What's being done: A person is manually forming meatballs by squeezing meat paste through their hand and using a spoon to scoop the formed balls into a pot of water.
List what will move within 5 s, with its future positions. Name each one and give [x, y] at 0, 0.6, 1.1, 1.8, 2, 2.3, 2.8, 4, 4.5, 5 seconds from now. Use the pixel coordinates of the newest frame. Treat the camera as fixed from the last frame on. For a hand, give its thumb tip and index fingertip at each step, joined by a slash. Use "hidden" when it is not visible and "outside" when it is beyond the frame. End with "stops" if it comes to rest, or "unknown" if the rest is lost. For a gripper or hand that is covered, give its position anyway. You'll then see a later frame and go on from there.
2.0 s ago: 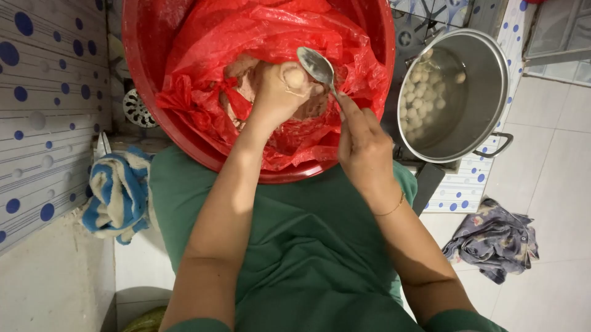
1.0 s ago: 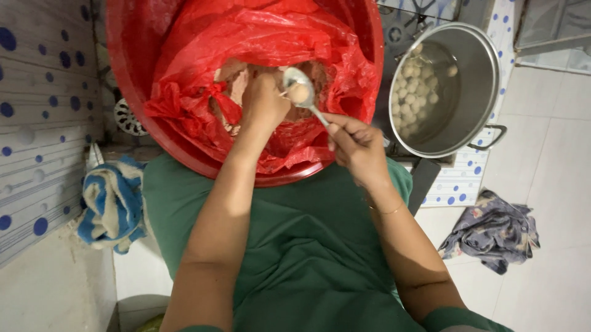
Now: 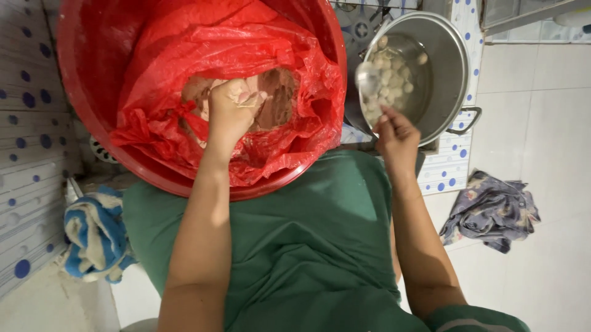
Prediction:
metal spoon: [373, 92] [281, 130] [289, 137] [313, 156] [305, 147] [304, 157] [308, 149] [332, 121] [331, 137] [333, 134]
left hand: [260, 91]/[243, 102] [268, 99]/[281, 89] [236, 89]/[240, 95] [261, 108]/[256, 101] [293, 115]/[287, 120] [280, 121]/[273, 139] [278, 113]/[276, 123] [303, 132]/[287, 132] [287, 125]/[281, 130] [289, 111]/[288, 106]
right hand: [383, 118]/[380, 107] [297, 136]/[287, 131] [311, 162]/[297, 149] [334, 180]/[324, 167] [327, 174]/[316, 163] [495, 182]/[537, 184] [390, 253]/[399, 254] [344, 149]/[333, 144] [341, 160]/[332, 155] [343, 156]/[333, 152]

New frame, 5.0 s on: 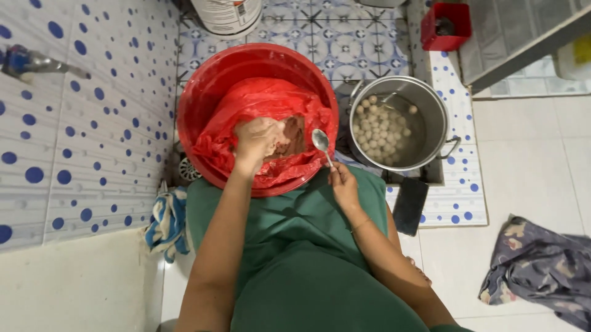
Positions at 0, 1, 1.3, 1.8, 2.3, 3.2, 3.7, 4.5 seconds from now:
metal spoon: [325, 150] [326, 149] [327, 150] [326, 150] [329, 146] [275, 129] [282, 145] [400, 132]
round pale meatball: hidden hidden [262, 130] [262, 130] [262, 129] [265, 136] [266, 139] [392, 128]
left hand: [280, 121]/[281, 119] [287, 130]/[280, 125] [284, 131]/[274, 136] [287, 132]/[279, 125] [286, 136]/[273, 136] [295, 137]/[283, 141] [283, 146]/[280, 144] [282, 152]/[279, 152]
right hand: [334, 167]/[326, 164] [335, 167]/[326, 165] [335, 166]/[327, 164] [334, 166]/[327, 164] [339, 165]/[333, 163] [299, 147]/[290, 139] [299, 158]/[291, 153] [410, 144]/[406, 139]

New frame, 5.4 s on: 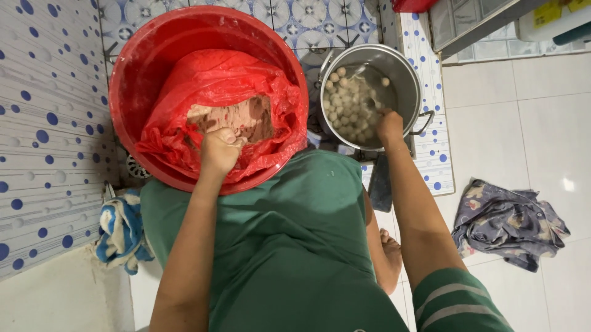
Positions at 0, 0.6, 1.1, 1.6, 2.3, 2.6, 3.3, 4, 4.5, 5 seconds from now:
metal spoon: [377, 110] [377, 115] [324, 119] [258, 164] [261, 154] [261, 159] [247, 173] [256, 147] [242, 182] [248, 190]
left hand: [240, 142]/[235, 146] [249, 129]/[219, 142] [226, 124]/[214, 137] [227, 116]/[217, 135] [196, 123]/[222, 129] [201, 127]/[212, 155] [195, 135]/[209, 154] [191, 138]/[224, 129] [191, 144]/[231, 131] [189, 141]/[231, 130]
right hand: [385, 116]/[380, 112] [383, 123]/[379, 119] [342, 138]/[340, 136] [278, 178]/[269, 171] [294, 187]/[275, 171] [281, 179]/[271, 168] [270, 201]/[257, 187] [287, 178]/[271, 162] [266, 211]/[253, 197] [275, 202]/[267, 190]

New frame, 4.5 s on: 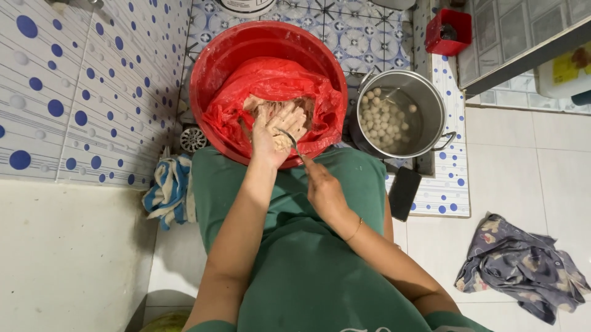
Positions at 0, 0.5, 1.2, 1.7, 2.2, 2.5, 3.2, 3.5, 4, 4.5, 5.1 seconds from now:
metal spoon: [294, 144] [298, 150] [310, 146] [334, 154] [332, 158] stops
left hand: [259, 107]/[291, 105] [257, 106]/[291, 105] [296, 120]/[303, 140] [308, 122]/[290, 128] [320, 140]/[299, 144] [300, 123]/[303, 134] [317, 145]/[300, 147] [313, 133]/[310, 131] [311, 144]/[299, 150] [319, 141]/[311, 134] [304, 132]/[306, 142]
right hand: [308, 173]/[300, 158] [319, 164]/[313, 154] [342, 165]/[327, 155] [349, 171]/[343, 162] [345, 174]/[340, 166] stops

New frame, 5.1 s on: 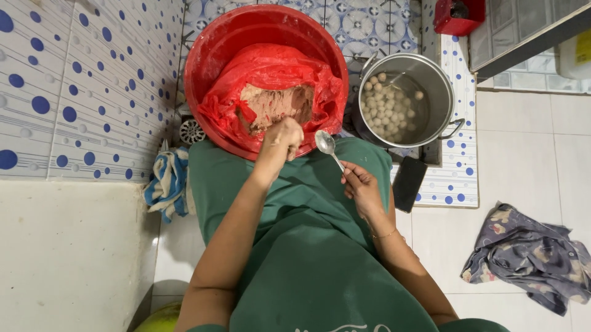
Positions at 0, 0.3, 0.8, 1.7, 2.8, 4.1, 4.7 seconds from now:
metal spoon: [332, 152] [333, 152] [332, 153] [319, 128] [312, 145] [391, 114] [379, 114]
round pale meatball: [287, 134] [287, 135] [286, 133] [292, 137] [299, 139] hidden hidden
left hand: [299, 127]/[302, 137] [316, 139]/[305, 125] [312, 142]/[297, 144] [317, 145]/[308, 138] [298, 141]/[293, 146] [295, 147]/[289, 149] [304, 138]/[292, 138]
right hand: [346, 170]/[341, 162] [346, 170]/[340, 162] [346, 170]/[341, 162] [345, 155]/[334, 143] [334, 155]/[326, 150] [399, 125]/[395, 118] [381, 133]/[383, 120]

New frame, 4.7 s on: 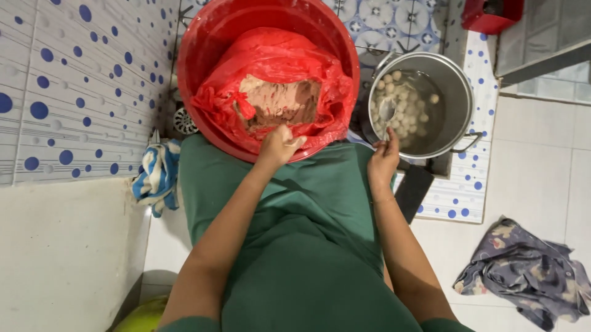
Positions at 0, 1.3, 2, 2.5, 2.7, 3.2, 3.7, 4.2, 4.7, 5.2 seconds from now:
handful of meat paste: hidden hidden hidden [286, 116] [268, 102] [268, 74] [275, 66] [279, 72] [278, 65] [282, 68]
left hand: [303, 141]/[290, 140] [262, 120]/[255, 110] [276, 96]/[266, 85] [296, 130]/[290, 102] [265, 101]/[264, 91] [281, 66]/[274, 64] [288, 57]/[281, 64] [292, 69]/[290, 63] [295, 70]/[289, 67] [300, 70]/[298, 63]
right hand: [386, 142]/[390, 128] [389, 137]/[391, 122] [384, 140]/[388, 122] [385, 140]/[389, 124] [385, 141]/[388, 126] [386, 141]/[388, 123] [385, 134]/[385, 118] [383, 138]/[383, 122] [379, 133]/[381, 123] [379, 132]/[381, 123]

